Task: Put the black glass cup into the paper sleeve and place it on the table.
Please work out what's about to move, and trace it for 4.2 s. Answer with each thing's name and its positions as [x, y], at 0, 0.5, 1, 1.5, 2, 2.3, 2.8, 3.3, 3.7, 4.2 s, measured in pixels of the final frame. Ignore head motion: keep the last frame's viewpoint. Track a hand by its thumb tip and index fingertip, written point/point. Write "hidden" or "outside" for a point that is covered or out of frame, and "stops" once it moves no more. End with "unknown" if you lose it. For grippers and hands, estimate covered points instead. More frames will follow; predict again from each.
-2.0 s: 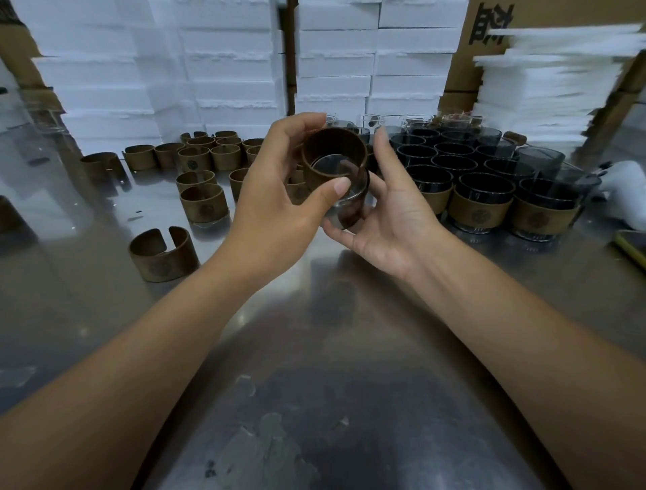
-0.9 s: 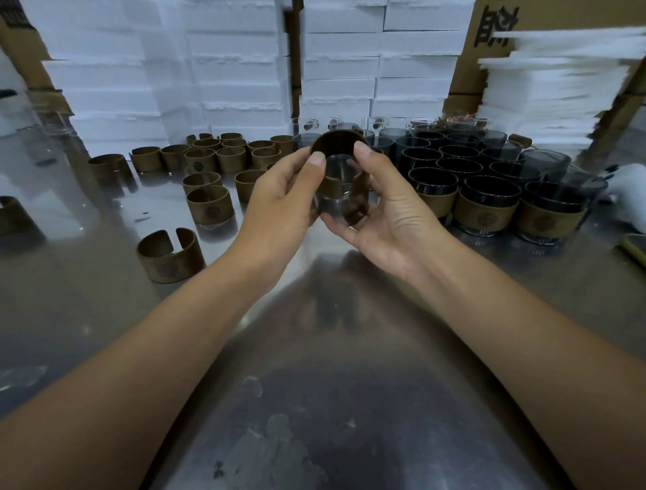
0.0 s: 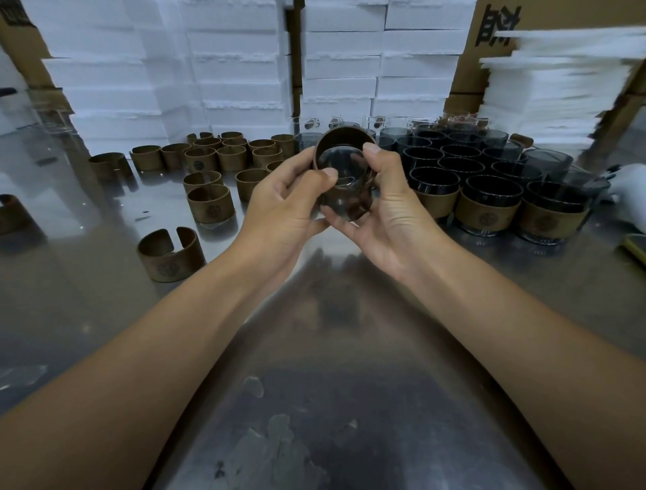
black glass cup: [345, 183] [345, 183] [343, 183] [339, 176] [344, 176] [341, 175] [344, 186] [346, 186] [361, 210] [418, 207]
brown paper sleeve: [344, 157] [339, 153] [338, 153] [335, 162] [337, 182] [335, 183] [339, 169] [338, 183] [353, 220] [413, 226]
left hand: [329, 176]/[338, 153] [317, 170]/[334, 161] [320, 165]/[330, 162] [309, 169]/[332, 176] [309, 172]/[328, 175] [310, 171]/[321, 168] [319, 177]/[327, 187] [315, 172]/[335, 180] [312, 176]/[317, 173] [308, 177]/[316, 174]
right hand: [352, 149]/[340, 160] [353, 149]/[343, 160] [349, 147]/[342, 157] [363, 140]/[336, 168] [363, 159]/[337, 174] [357, 164]/[329, 174] [355, 155]/[344, 150] [332, 163]/[342, 152] [331, 200]/[361, 154] [391, 206]/[430, 165]

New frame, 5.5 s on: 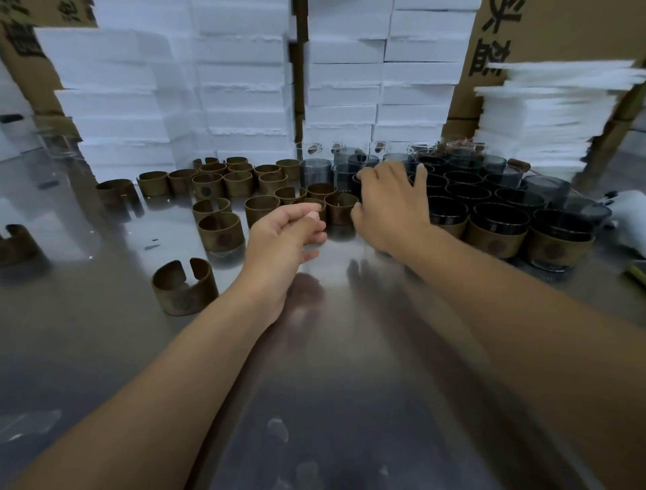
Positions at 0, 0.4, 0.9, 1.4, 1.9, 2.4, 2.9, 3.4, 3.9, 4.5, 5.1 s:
black glass cup: [396, 234] [408, 211] stops
black glass cup: [358, 186] [361, 196] [341, 177] [341, 225] [347, 223] [361, 219] [358, 217] [344, 229] [354, 231] [358, 224] [348, 226]
left hand: [313, 212]/[323, 202] [319, 215]/[328, 205] [293, 193]/[296, 182] [325, 197]/[329, 196] [339, 199]/[330, 189] [331, 197]/[346, 180] [324, 192]/[338, 174] [323, 187]/[345, 176] [345, 195]/[374, 187] [318, 192]/[343, 193] [327, 189]/[344, 179]
right hand: [357, 200]/[363, 169] [362, 199]/[372, 192] [335, 167]/[341, 163] [321, 230]/[359, 180] [317, 234]/[337, 205] [325, 225]/[355, 199] [325, 228]/[357, 196] [308, 255]/[331, 204] [313, 250]/[334, 208] [326, 233]/[359, 198] [318, 244]/[343, 202]

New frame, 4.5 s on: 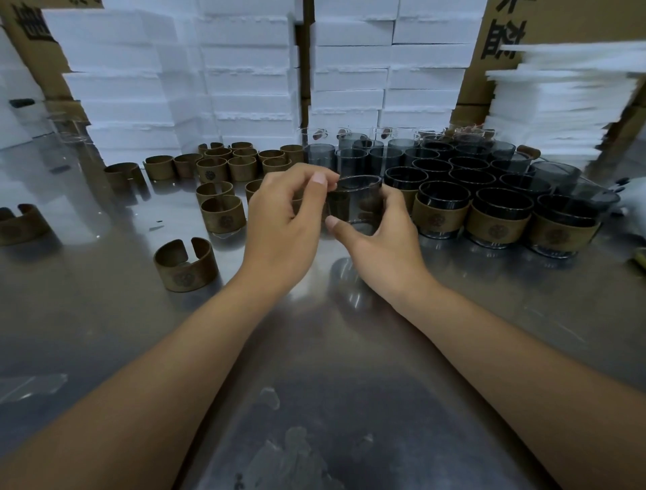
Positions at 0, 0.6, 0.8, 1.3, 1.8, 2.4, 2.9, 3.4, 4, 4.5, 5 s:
black glass cup: [356, 205] [346, 208] [349, 208] [347, 210] [355, 207] [350, 205] [320, 198] [342, 201] [341, 197] [343, 202] [345, 194]
left hand: [315, 172]/[341, 173] [324, 170]/[343, 160] [338, 172]/[353, 157] [329, 171]/[340, 156] [341, 171]/[367, 167] [341, 188]/[332, 161] [344, 199]/[315, 165] [364, 223]/[337, 170] [360, 212]/[336, 164] [361, 225]/[340, 170] [361, 209]/[339, 164]
right hand: [324, 214]/[359, 181] [316, 225]/[342, 184] [313, 227]/[338, 185] [309, 231]/[334, 186] [318, 222]/[347, 187] [317, 220]/[347, 185] [328, 234]/[351, 176] [365, 201]/[356, 202] [370, 191]/[324, 202] [365, 197]/[343, 204] [371, 182]/[327, 194]

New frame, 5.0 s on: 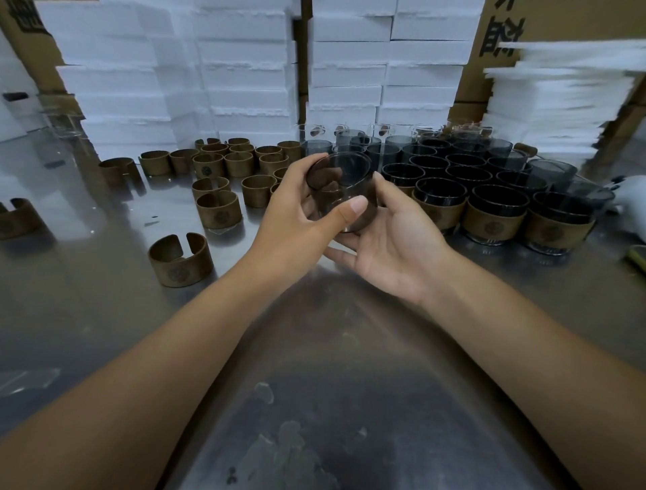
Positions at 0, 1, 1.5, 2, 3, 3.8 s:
black glass cup: [341, 190] [337, 196] [335, 191] [335, 181] [345, 187] [345, 171]
left hand: [357, 204]/[336, 159] [351, 186]/[338, 170] [345, 186]/[348, 181] [328, 173]/[342, 174] [335, 180]/[343, 177] [319, 166]/[348, 170]
right hand: [367, 178]/[323, 190] [366, 168]/[341, 187] [343, 172]/[327, 187] [343, 170]/[342, 171] [344, 174]/[350, 173] [370, 149]/[342, 165]

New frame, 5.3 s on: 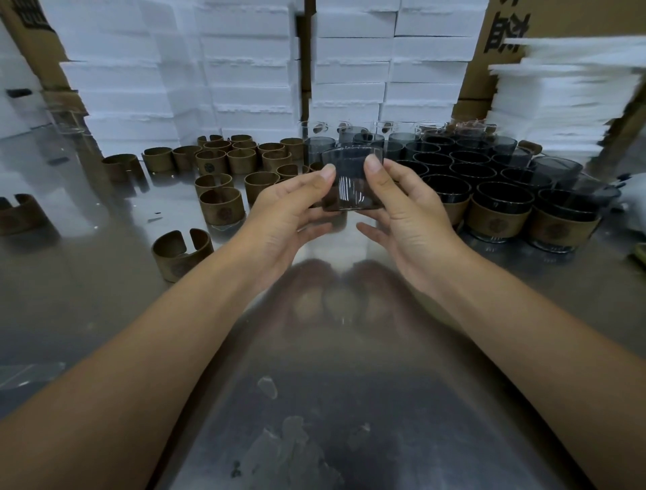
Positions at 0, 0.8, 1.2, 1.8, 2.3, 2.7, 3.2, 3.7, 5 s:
black glass cup: [351, 179] [345, 181] [359, 184] [357, 171] [356, 181] [354, 183] [359, 199] [346, 210] [353, 197]
brown paper sleeve: [222, 206] [222, 206] [222, 206] [222, 206] [218, 199] [243, 206] [328, 157] [347, 161] [352, 167]
brown paper sleeve: [182, 255] [182, 255] [182, 255] [182, 255] [161, 257] stops
left hand: [336, 169]/[349, 178] [336, 164]/[340, 161] [369, 197]/[355, 178] [299, 153]/[330, 185] [263, 217]/[248, 196] [265, 197]/[258, 194] [310, 165]/[317, 160] [343, 157]/[331, 164] [343, 178]/[367, 159]
right hand: [360, 162]/[362, 158] [367, 161]/[351, 156] [389, 159]/[353, 182] [363, 165]/[344, 188] [367, 173]/[352, 193] [365, 173]/[350, 195] [367, 176]/[351, 196] [369, 165]/[341, 180] [366, 160]/[343, 167]

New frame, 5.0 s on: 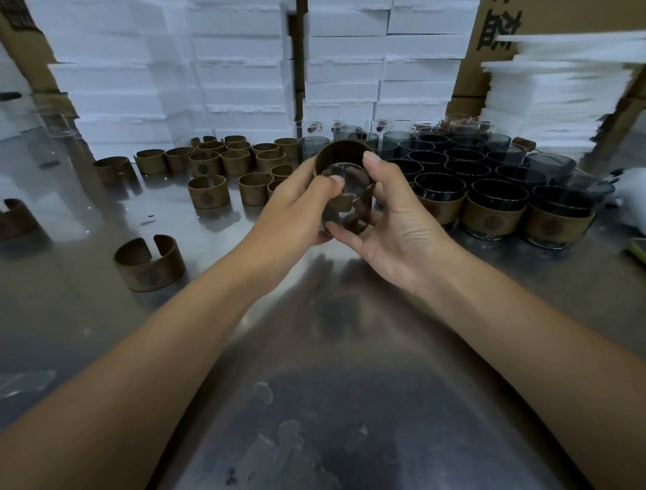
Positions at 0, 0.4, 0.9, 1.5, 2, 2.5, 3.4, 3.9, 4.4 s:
black glass cup: [347, 197] [347, 194] [345, 196] [339, 190] [341, 183] [338, 186] [343, 184] [357, 213] [399, 225]
brown paper sleeve: [344, 167] [346, 167] [345, 167] [338, 166] [343, 190] [338, 197] [344, 181] [355, 217] [397, 231]
left hand: [336, 178]/[360, 158] [331, 179]/[357, 162] [320, 174]/[344, 169] [313, 167]/[336, 182] [314, 175]/[343, 182] [318, 180]/[335, 178] [322, 176]/[340, 187] [341, 205]/[353, 198] [329, 200]/[337, 189]
right hand: [360, 159]/[336, 167] [357, 162]/[341, 171] [358, 162]/[346, 171] [370, 149]/[330, 178] [369, 155]/[340, 174] [366, 170]/[332, 188] [351, 177]/[355, 151] [336, 185]/[364, 158] [373, 214]/[409, 171]

